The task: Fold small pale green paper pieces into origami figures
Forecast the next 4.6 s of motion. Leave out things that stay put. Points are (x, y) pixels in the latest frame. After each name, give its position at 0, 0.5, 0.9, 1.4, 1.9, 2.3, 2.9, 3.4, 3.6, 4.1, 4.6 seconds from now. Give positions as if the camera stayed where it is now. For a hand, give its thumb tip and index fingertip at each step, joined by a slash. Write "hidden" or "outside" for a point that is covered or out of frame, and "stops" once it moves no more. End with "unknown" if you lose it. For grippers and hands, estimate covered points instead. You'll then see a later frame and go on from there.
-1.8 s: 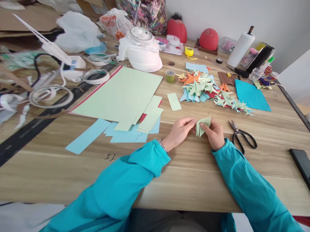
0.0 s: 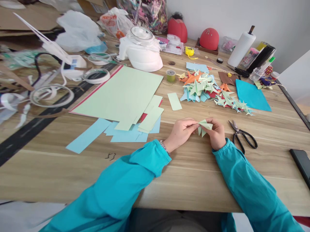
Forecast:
pale green folded origami paper: (204, 127) (203, 128) (203, 128) (201, 130) stops
left hand: (200, 125)/(201, 130) (198, 126)/(201, 125) (201, 126)/(201, 126) (201, 125)/(202, 125) (200, 125)/(202, 125) (198, 125)/(201, 126) (199, 125)/(201, 125) (198, 124)/(201, 125) (198, 124)/(200, 126) (200, 126)/(201, 123) (198, 122)/(200, 123)
right hand: (200, 125)/(203, 123) (200, 126)/(202, 124) (198, 127)/(201, 126) (196, 129)/(199, 128) (195, 129)/(198, 128) (195, 129)/(198, 128) (195, 129)/(196, 127) (195, 128)/(196, 128) (195, 129)/(196, 128) (196, 127)/(198, 127) (195, 129)/(197, 127)

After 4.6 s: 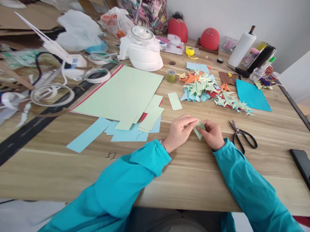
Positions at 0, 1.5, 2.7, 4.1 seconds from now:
pale green folded origami paper: (199, 130) (198, 130) (201, 124) (198, 125)
right hand: (195, 129)/(197, 127) (195, 130)/(197, 128) (209, 120)/(201, 123) (200, 124)/(200, 126)

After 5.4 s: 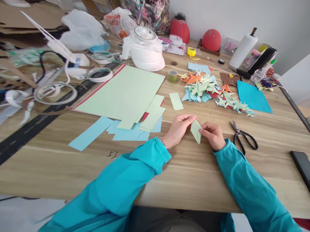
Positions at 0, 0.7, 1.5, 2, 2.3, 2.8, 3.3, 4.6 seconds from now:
pale green folded origami paper: (196, 131) (196, 131) (198, 125) (196, 122) (196, 119) (196, 121) (194, 122) (200, 119)
left hand: (197, 116)/(198, 121) (199, 118)/(198, 125) (202, 123)/(198, 123) (199, 120)/(195, 123) (201, 121)/(198, 119) (202, 125)/(197, 126) (203, 126)/(199, 126) (199, 120)/(199, 124)
right hand: (198, 130)/(201, 133) (198, 130)/(201, 133) (198, 128)/(202, 134) (195, 130)/(196, 135) (198, 127)/(197, 135) (196, 130)/(197, 138) (196, 130)/(197, 138) (200, 124)/(201, 133)

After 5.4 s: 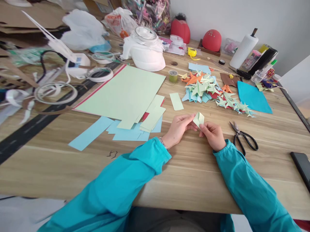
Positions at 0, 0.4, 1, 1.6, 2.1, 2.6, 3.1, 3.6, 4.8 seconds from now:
pale green folded origami paper: (199, 120) (199, 122) (194, 123) (194, 125) (194, 125) (193, 125) (200, 121) (202, 124) (204, 129)
left hand: (196, 114)/(200, 121) (201, 121)/(200, 122) (202, 123)/(199, 126) (200, 120)/(197, 127) (203, 124)/(198, 129) (201, 121)/(197, 129) (200, 122)/(200, 126) (203, 123)/(202, 125) (205, 127)/(204, 129)
right hand: (199, 125)/(200, 133) (202, 126)/(200, 133) (197, 128)/(200, 138) (196, 130)/(199, 139) (195, 132)/(198, 139) (194, 132)/(199, 140) (208, 121)/(202, 127) (204, 123)/(204, 123) (204, 124)/(204, 127)

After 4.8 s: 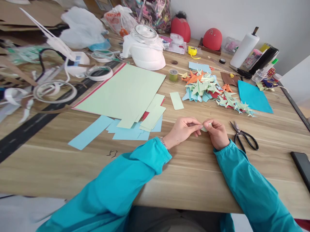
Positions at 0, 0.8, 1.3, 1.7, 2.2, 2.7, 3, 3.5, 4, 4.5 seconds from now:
pale green folded origami paper: (204, 128) (207, 126) (207, 126) (207, 122) (201, 120) (196, 123) (194, 125) (195, 126) (201, 118) (203, 119)
left hand: (205, 127)/(204, 128) (205, 124)/(202, 126) (204, 123)/(204, 126) (205, 125)/(201, 125) (204, 126)/(203, 125) (201, 122)/(199, 120) (201, 123)/(199, 124) (201, 122)/(199, 125) (203, 126)/(204, 115) (202, 117)/(203, 114)
right hand: (204, 124)/(204, 126) (211, 119)/(209, 125) (210, 119)/(209, 126) (205, 123)/(205, 124) (205, 122)/(203, 125) (199, 127)/(197, 129) (200, 126)/(198, 129) (200, 126)/(200, 129) (207, 120)/(204, 124) (205, 120)/(202, 123)

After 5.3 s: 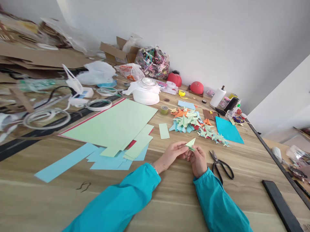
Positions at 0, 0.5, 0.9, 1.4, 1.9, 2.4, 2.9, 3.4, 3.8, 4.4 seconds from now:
pale green folded origami paper: (191, 144) (190, 147) (190, 148) (187, 149) (188, 144) (187, 148) (186, 151) stops
left hand: (190, 148)/(191, 148) (191, 151)/(190, 147) (189, 155)/(190, 147) (184, 147)/(191, 145) (187, 148)/(187, 147) (187, 147)/(189, 142) (188, 148)/(187, 144) (190, 150)/(187, 144) (191, 152)/(188, 151) (192, 154)/(190, 153)

